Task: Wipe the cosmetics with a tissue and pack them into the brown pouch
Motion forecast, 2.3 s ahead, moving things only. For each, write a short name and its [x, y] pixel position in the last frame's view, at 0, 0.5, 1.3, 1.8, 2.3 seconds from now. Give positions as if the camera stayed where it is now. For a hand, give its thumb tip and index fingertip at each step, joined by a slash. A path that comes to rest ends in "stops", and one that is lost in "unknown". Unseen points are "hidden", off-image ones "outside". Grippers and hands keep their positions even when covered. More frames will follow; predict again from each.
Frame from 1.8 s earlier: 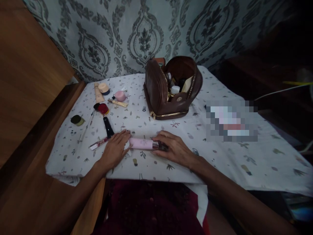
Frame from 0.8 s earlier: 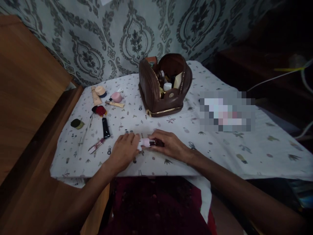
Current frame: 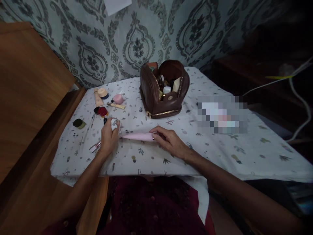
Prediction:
pink cosmetic tube: [140, 136] [156, 136] [139, 125] [130, 122] [151, 103]
white tissue: [114, 124] [152, 138] [120, 118] [126, 110] [133, 118]
left hand: [118, 122]/[119, 122] [152, 138]/[153, 128] [117, 112]/[126, 111] [129, 107]/[131, 111] [141, 122]/[140, 115]
right hand: [151, 135]/[150, 135] [154, 129]/[157, 135] [150, 131]/[149, 131] [137, 137]/[140, 130] [140, 121]/[145, 119]

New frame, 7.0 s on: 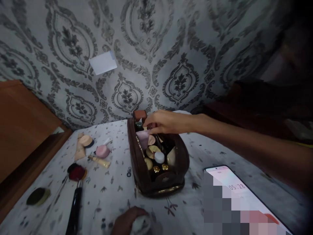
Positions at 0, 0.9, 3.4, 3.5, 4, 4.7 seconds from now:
white tissue: hidden [87, 230] [74, 212] [69, 219] [88, 232] [77, 232]
black cosmetic tube: [75, 209] [75, 209] [102, 208] [102, 210] [107, 222] [101, 222]
right hand: [149, 131]/[146, 130] [89, 221]/[86, 219] outside/[93, 207] outside/[92, 210] [89, 231]/[96, 210] [85, 234]/outside

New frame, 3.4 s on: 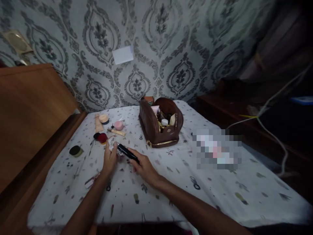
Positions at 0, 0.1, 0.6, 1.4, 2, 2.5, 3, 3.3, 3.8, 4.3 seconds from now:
white tissue: [114, 149] [114, 150] [128, 154] [120, 156] [127, 153] [143, 163] hidden hidden hidden hidden
black cosmetic tube: [128, 153] [128, 154] [133, 158] [130, 157] [132, 147] [129, 166] [131, 167] [124, 165] [132, 165] [136, 166]
left hand: [114, 141]/[115, 138] [118, 144]/[120, 139] [130, 152]/[135, 147] [119, 144]/[127, 143] [131, 155]/[133, 147] [142, 164]/[144, 160] [122, 162]/[122, 160] [141, 168]/[142, 164] [119, 162]/[121, 159] [132, 165]/[134, 161]
right hand: [129, 159]/[125, 148] [129, 159]/[126, 148] [130, 152]/[127, 150] [129, 150]/[128, 160] [135, 147]/[132, 144] [144, 166]/[146, 168] [144, 168]/[143, 169] stops

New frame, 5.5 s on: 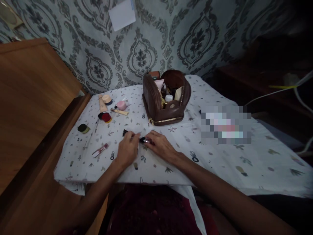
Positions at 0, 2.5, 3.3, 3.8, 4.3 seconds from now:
white tissue: [138, 137] hidden [157, 130] [173, 128] [170, 135]
black cosmetic tube: [140, 139] [143, 127] [170, 126] [205, 75] [172, 66]
right hand: [146, 142]/[145, 142] [149, 140]/[143, 131] [186, 113]/[180, 115] [220, 64]/[216, 65] [171, 59]/[169, 65]

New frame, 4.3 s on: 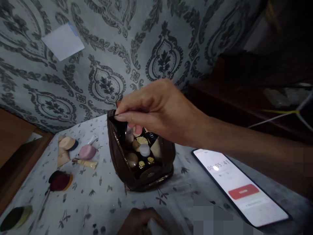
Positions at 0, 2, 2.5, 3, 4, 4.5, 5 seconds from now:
white tissue: [156, 227] hidden hidden outside outside [65, 203] [88, 161]
pink lip gloss: outside outside outside outside [83, 207] [71, 214] [60, 220]
right hand: [115, 117]/[117, 124] [125, 122]/[117, 118] unknown

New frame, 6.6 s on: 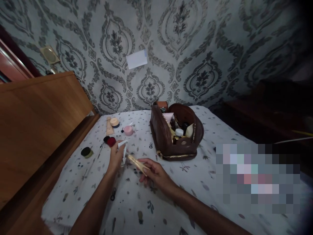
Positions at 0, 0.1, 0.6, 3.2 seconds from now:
white tissue: [123, 150] [123, 153] [129, 156] [157, 175]
slim beige cosmetic tube: [138, 164] [138, 163] [141, 161] [166, 179]
left hand: [127, 143]/[127, 144] [125, 142]/[126, 143] [133, 146]/[134, 147] [154, 168]/[156, 166]
right hand: [141, 167]/[136, 161] [141, 167]/[136, 162] [143, 166]/[139, 161] [167, 173]/[160, 171]

